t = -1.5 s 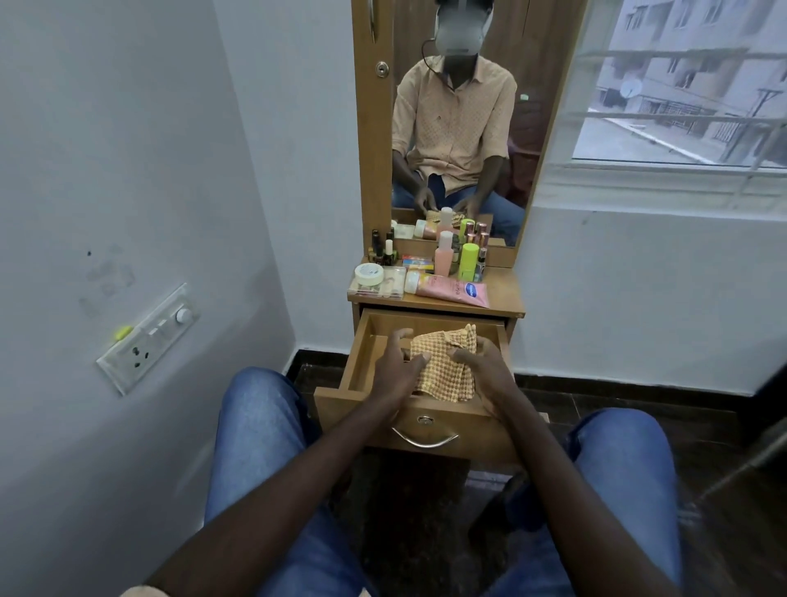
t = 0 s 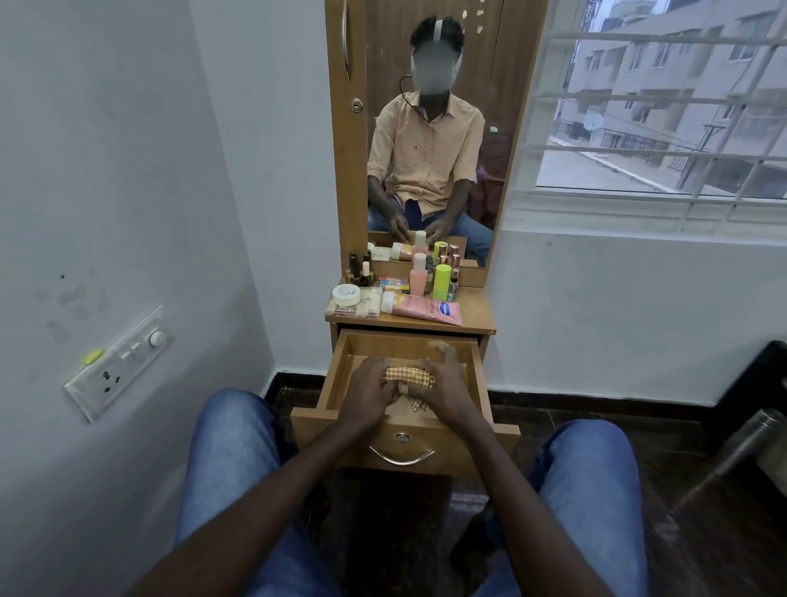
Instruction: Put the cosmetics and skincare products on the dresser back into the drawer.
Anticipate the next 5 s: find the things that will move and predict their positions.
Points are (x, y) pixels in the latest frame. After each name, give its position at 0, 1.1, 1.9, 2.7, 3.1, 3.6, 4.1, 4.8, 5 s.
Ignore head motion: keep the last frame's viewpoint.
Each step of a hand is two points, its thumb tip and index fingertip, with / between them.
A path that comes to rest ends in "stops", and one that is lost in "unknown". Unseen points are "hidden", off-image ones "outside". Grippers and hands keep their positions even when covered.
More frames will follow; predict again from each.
checkered cloth: (409, 379) (430, 348) (483, 303) (476, 292) stops
green nail polish bottle: hidden hidden (370, 264) (370, 264) (370, 264) hidden hidden hidden (356, 247)
left hand: (395, 382)/(396, 370) (425, 348)/(396, 342) (482, 305)/(468, 286) (482, 317)/(477, 301) (468, 296)/(466, 279) (344, 238)/(343, 243) (354, 250)/(343, 252) (351, 238)/(345, 244) (350, 228)/(343, 237)
right hand: (404, 390)/(411, 366) (441, 348)/(447, 341) (500, 305)/(498, 297) (491, 296)/(492, 294) (488, 276)/(491, 276) (391, 238)/(384, 240) (368, 249)/(370, 252) (362, 238)/(365, 237) (360, 230)/(363, 234)

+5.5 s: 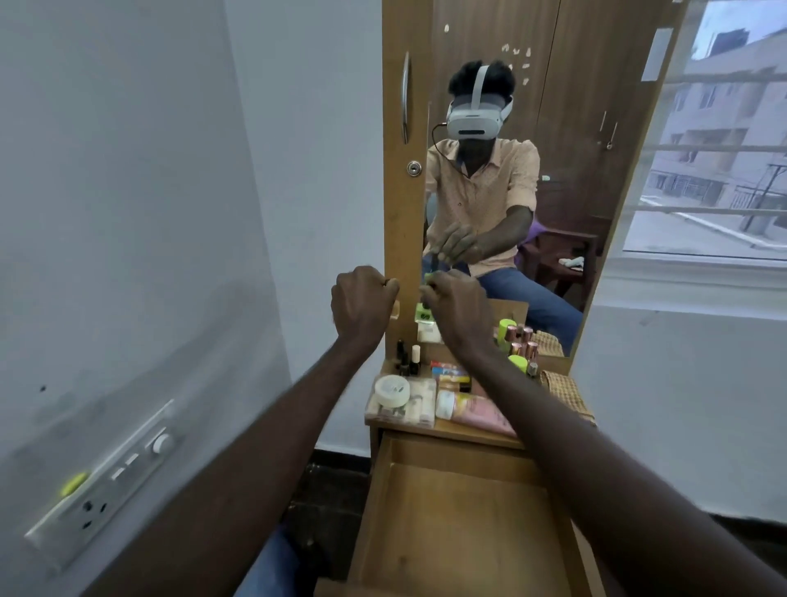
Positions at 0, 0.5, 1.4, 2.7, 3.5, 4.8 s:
amber nail polish bottle: hidden (425, 397) (402, 464) (400, 460) stops
green nail polish bottle: (427, 359) (454, 398) (417, 465) (417, 463) (423, 461) (423, 461)
black-capped nail polish bottle: (403, 364) (403, 364) (403, 364) (403, 364) (403, 359) (403, 345)
white-capped nail polish bottle: (416, 359) (416, 359) (416, 359) (416, 359) (416, 359) (436, 345)
left hand: (390, 283)/(385, 298) (429, 364)/(419, 378) (400, 437)/(391, 440) (388, 423)/(379, 425) (399, 337)/(400, 341) (399, 328)/(400, 336)
right hand: (428, 287)/(431, 300) (456, 370)/(459, 373) (424, 451)/(421, 454) (417, 450)/(423, 447) (435, 341)/(423, 342) (442, 334)/(439, 329)

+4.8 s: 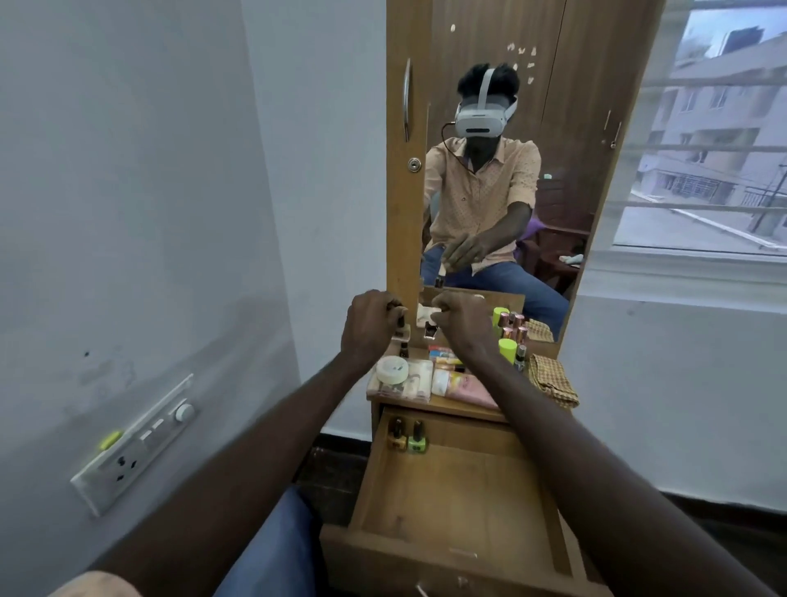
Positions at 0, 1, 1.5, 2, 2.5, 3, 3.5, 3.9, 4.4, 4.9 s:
black-capped nail polish bottle: (401, 327) (400, 441) stops
white-capped nail polish bottle: (430, 326) (415, 438) stops
slim dark nail polish bottle: (403, 351) (403, 351) (403, 351) (403, 351) (403, 351) (403, 351) (405, 331) (414, 351) (402, 453) (407, 459)
left hand: (397, 310)/(398, 317) (398, 425)/(399, 428) (397, 423)/(395, 424) (393, 403)/(399, 406) (390, 340)/(391, 339) (399, 331)/(400, 326) (401, 329)/(408, 330) (406, 339)/(408, 335) (396, 435)/(402, 431) (406, 444)/(409, 441)
right hand: (436, 316)/(434, 311) (419, 432)/(416, 429) (420, 442)/(415, 439) (420, 433)/(416, 425) (434, 357)/(426, 359) (422, 332)/(414, 337) (418, 327)/(410, 330) (425, 345)/(414, 337) (449, 428)/(435, 421) (438, 450)/(426, 445)

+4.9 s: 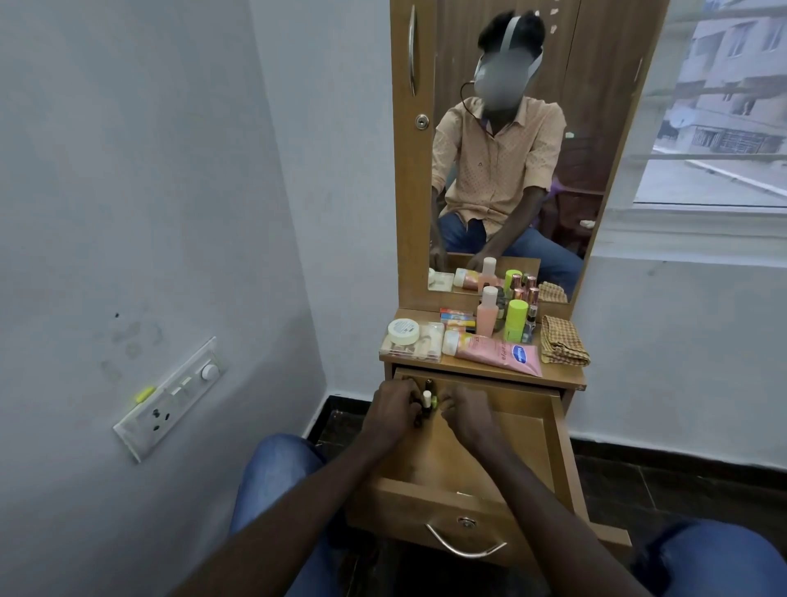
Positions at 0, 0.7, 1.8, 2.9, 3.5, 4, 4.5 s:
clear flat plastic box: (416, 341) (416, 341) (398, 346) (401, 363) (432, 446) (435, 459) (434, 461)
round white cream jar: (403, 331) (403, 331) (396, 329) (432, 338) (467, 430) (462, 437) (453, 441)
left hand: (418, 403)/(421, 400) (415, 381)/(419, 382) (385, 339)/(382, 348) (360, 346)/(365, 344) (413, 398)/(408, 406) (409, 429)/(407, 427) (423, 461)/(412, 438)
right hand: (449, 409)/(438, 404) (441, 399)/(429, 403) (393, 343)/(404, 320) (421, 345)/(436, 328) (460, 432)/(461, 427) (442, 437)/(462, 439) (439, 443)/(457, 443)

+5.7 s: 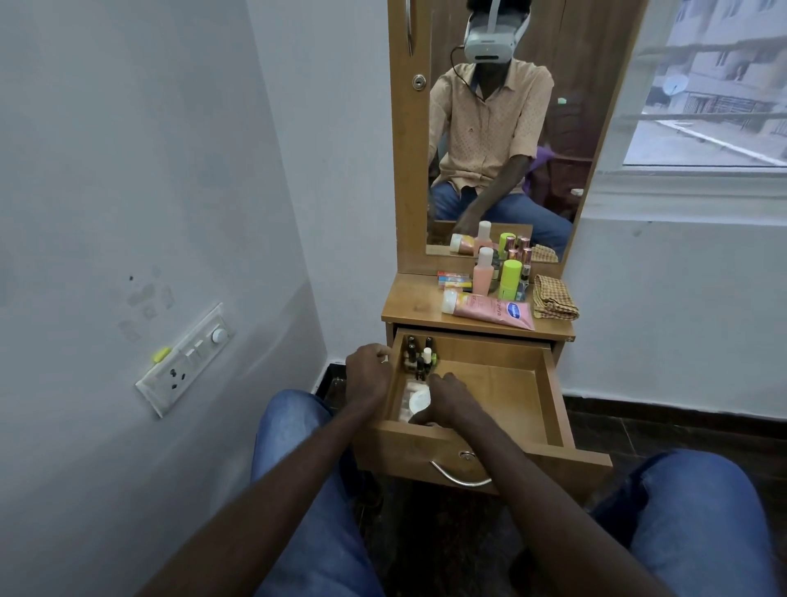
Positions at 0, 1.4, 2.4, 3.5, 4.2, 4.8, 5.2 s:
red lip balm tube: (453, 275) (453, 275) (408, 280) (414, 275) (452, 341) (457, 364) (458, 366)
blue lip balm tube: (453, 279) (453, 279) hidden (437, 274) (464, 351) (467, 372) (466, 373)
left hand: (383, 362)/(388, 352) (443, 291)/(453, 273) (400, 285)/(402, 274) (413, 277)/(413, 272) (441, 341)/(441, 336) (451, 370)/(445, 357) (460, 373)/(448, 362)
right hand: (411, 421)/(430, 386) (481, 262)/(477, 256) (437, 276)/(436, 270) (440, 281)/(433, 270) (468, 361)/(471, 341) (483, 369)/(481, 360) (473, 370)/(474, 368)

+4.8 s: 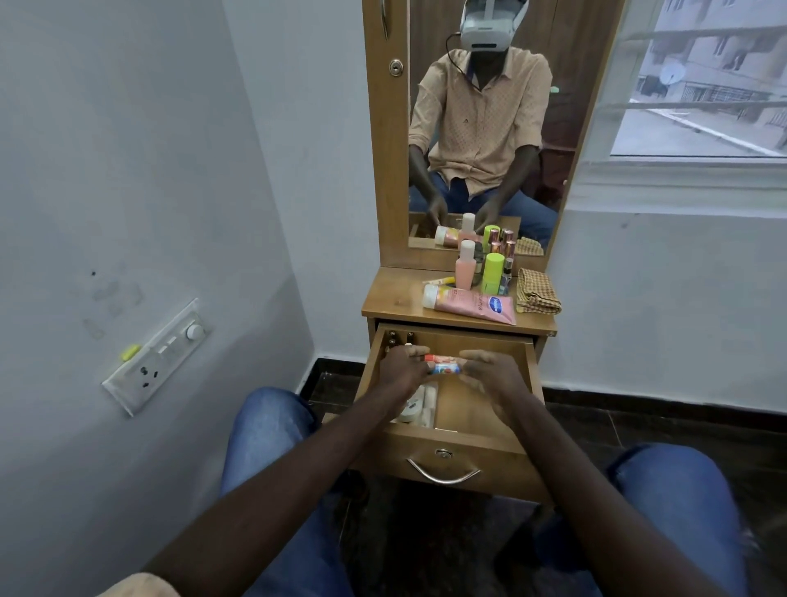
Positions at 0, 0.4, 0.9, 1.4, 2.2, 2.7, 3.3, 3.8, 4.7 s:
red lip balm tube: (438, 359) (440, 363) (439, 370) (440, 375) (432, 374) stops
blue lip balm tube: (446, 368) (446, 370) (443, 378) (441, 383) (431, 381) stops
yellow lip balm tube: (440, 281) (440, 281) (440, 281) (440, 281) (440, 281) (432, 281) (398, 285) (389, 281) (446, 355)
left hand: (431, 366)/(425, 352) (441, 369)/(429, 358) (437, 372)/(435, 372) (424, 370)/(427, 369) (416, 281)/(416, 267) (417, 285)/(421, 276) (382, 288)/(387, 279) (367, 284)/(375, 278) (429, 354)/(437, 351)
right hand: (463, 365)/(461, 356) (454, 365)/(456, 364) (454, 368)/(453, 368) (453, 376)/(450, 380) (460, 262)/(454, 268) (444, 251)/(441, 255) (429, 273)/(428, 268) (416, 266)/(415, 259) (465, 355)/(463, 356)

